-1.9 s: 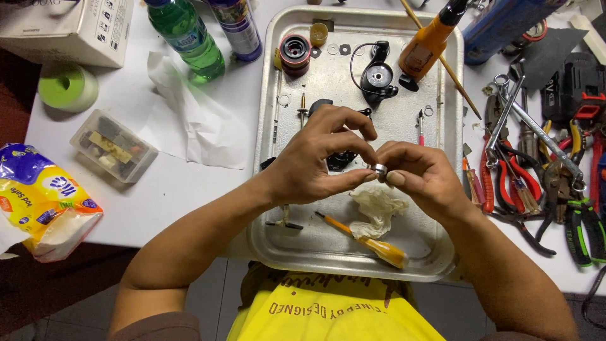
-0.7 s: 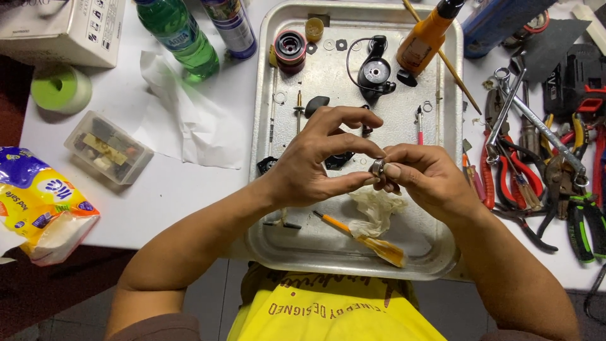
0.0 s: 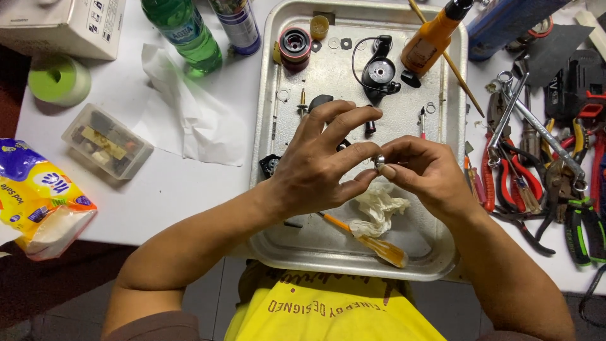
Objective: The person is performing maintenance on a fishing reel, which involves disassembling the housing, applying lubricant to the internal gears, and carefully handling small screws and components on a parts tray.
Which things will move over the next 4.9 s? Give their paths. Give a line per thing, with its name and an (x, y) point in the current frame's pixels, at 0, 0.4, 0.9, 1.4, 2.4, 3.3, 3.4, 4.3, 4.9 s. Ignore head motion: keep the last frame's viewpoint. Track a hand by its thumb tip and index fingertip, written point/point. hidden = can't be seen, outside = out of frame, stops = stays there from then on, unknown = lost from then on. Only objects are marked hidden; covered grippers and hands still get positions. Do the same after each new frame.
small silver roller bearing: (379, 162) (411, 138) (413, 145) (413, 148) (404, 145) (372, 166) (372, 166) (367, 168) (365, 168)
black fishing reel body with taped foot: (271, 167) (271, 167) (271, 167) (271, 167) (294, 177) (347, 168) (352, 168) stops
crumpled stained tissue: (379, 207) (379, 207) (383, 217) (388, 216) (393, 219) stops
left hand: (380, 167)/(378, 147) (379, 218)/(400, 178) (370, 201)/(372, 197) (371, 204)/(371, 198) (301, 194)/(301, 154) (351, 180)/(354, 154) (354, 181)/(356, 157) (356, 181)/(363, 147) (357, 181)/(370, 148)
right hand: (384, 170)/(379, 157) (418, 145)/(412, 133) (426, 153)/(410, 139) (424, 156)/(408, 143) (413, 150)/(401, 138) (373, 176)/(372, 158) (373, 174)/(373, 157) (365, 174)/(370, 161) (364, 176)/(367, 161)

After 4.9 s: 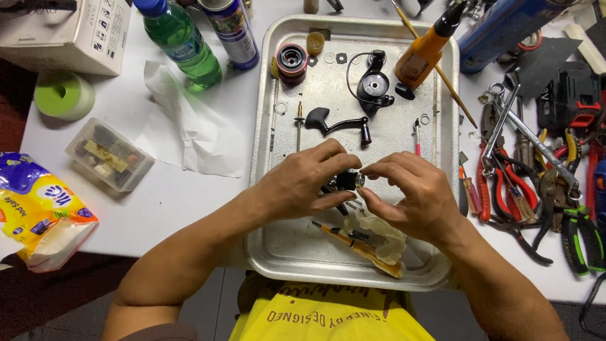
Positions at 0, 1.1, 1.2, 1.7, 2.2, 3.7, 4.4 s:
small silver roller bearing: (360, 179) (368, 181) (369, 182) (369, 187) (349, 160) (365, 194) (362, 192)
black fishing reel body with taped foot: (343, 181) (353, 184) (354, 186) (356, 195) (344, 163) (357, 198) (354, 196)
crumpled stained tissue: (381, 234) (381, 234) (381, 234) (381, 234) (381, 234) (389, 168) (389, 168)
left hand: (353, 192)/(364, 160) (361, 199)/(368, 169) (359, 199)/(367, 173) (360, 206)/(375, 184) (348, 182)/(337, 126) (357, 210)/(378, 161) (355, 207)/(377, 152)
right hand: (359, 187)/(362, 172) (379, 183)/(386, 173) (379, 182)/(386, 174) (378, 188)/(381, 179) (379, 249)/(368, 216) (390, 171)/(386, 157) (387, 164)/(383, 148)

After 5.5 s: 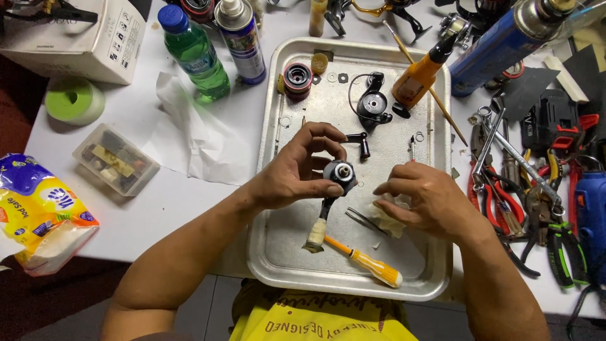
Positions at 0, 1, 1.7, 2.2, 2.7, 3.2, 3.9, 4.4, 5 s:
black fishing reel body with taped foot: (338, 176) (373, 188) (289, 136) (250, 109) (247, 109) (254, 107) (244, 96) (248, 90) (256, 86)
left hand: (337, 190)/(341, 136) (332, 200)/(370, 144) (256, 111)/(301, 101) (213, 78)/(258, 78) (212, 79)/(255, 75) (248, 101)/(251, 81) (251, 99)/(241, 68) (248, 89)/(240, 66) (243, 83)/(249, 70)
right hand: (376, 202)/(379, 197) (372, 203)/(387, 167) (304, 171)/(306, 123) (318, 109)/(324, 99) (302, 126)/(309, 120) (297, 128)/(289, 106) (284, 112)/(284, 102) (287, 122)/(290, 108) (284, 120)/(282, 113)

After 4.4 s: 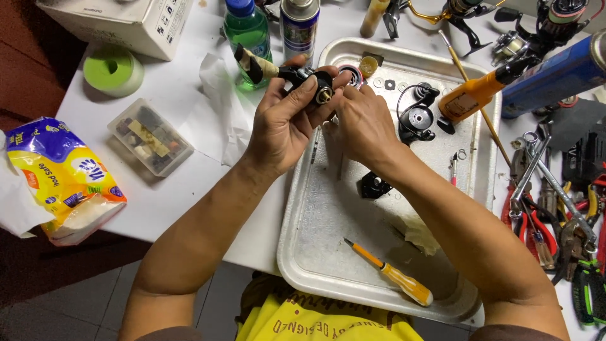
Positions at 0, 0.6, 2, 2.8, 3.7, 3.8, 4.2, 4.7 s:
black fishing reel body with taped foot: (311, 87) (320, 84) (372, 145) (378, 149) (377, 154) (377, 155) (382, 157) (384, 167)
thin metal ring clip: hidden (332, 123) (398, 150) (394, 156) (393, 157) (393, 157) (394, 158) hidden
left hand: (311, 86)/(306, 61) (310, 80)/(313, 66) (363, 143)/(372, 134) (376, 158)/(379, 140) (377, 151)/(384, 152) (377, 152)/(384, 153) (375, 151)/(384, 157) (378, 159)/(386, 165)
right hand: (331, 122)/(336, 108) (335, 121)/(333, 114) (405, 165)/(414, 146) (402, 163)/(404, 148) (400, 156)/(397, 143) (401, 158)/(397, 142) (391, 172)/(395, 143) (387, 177)/(393, 152)

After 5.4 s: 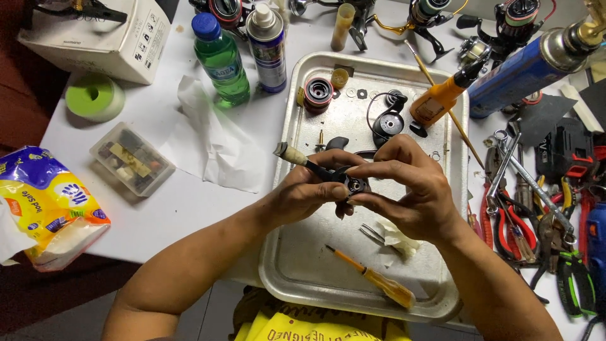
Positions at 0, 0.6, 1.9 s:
black fishing reel body with taped foot: (348, 183) (346, 193) (343, 199)
left hand: (345, 190)/(366, 162) (342, 204)/(358, 178) (341, 209)/(360, 196)
right hand: (353, 194)/(355, 170) (347, 206)/(351, 180) (369, 213)/(376, 180)

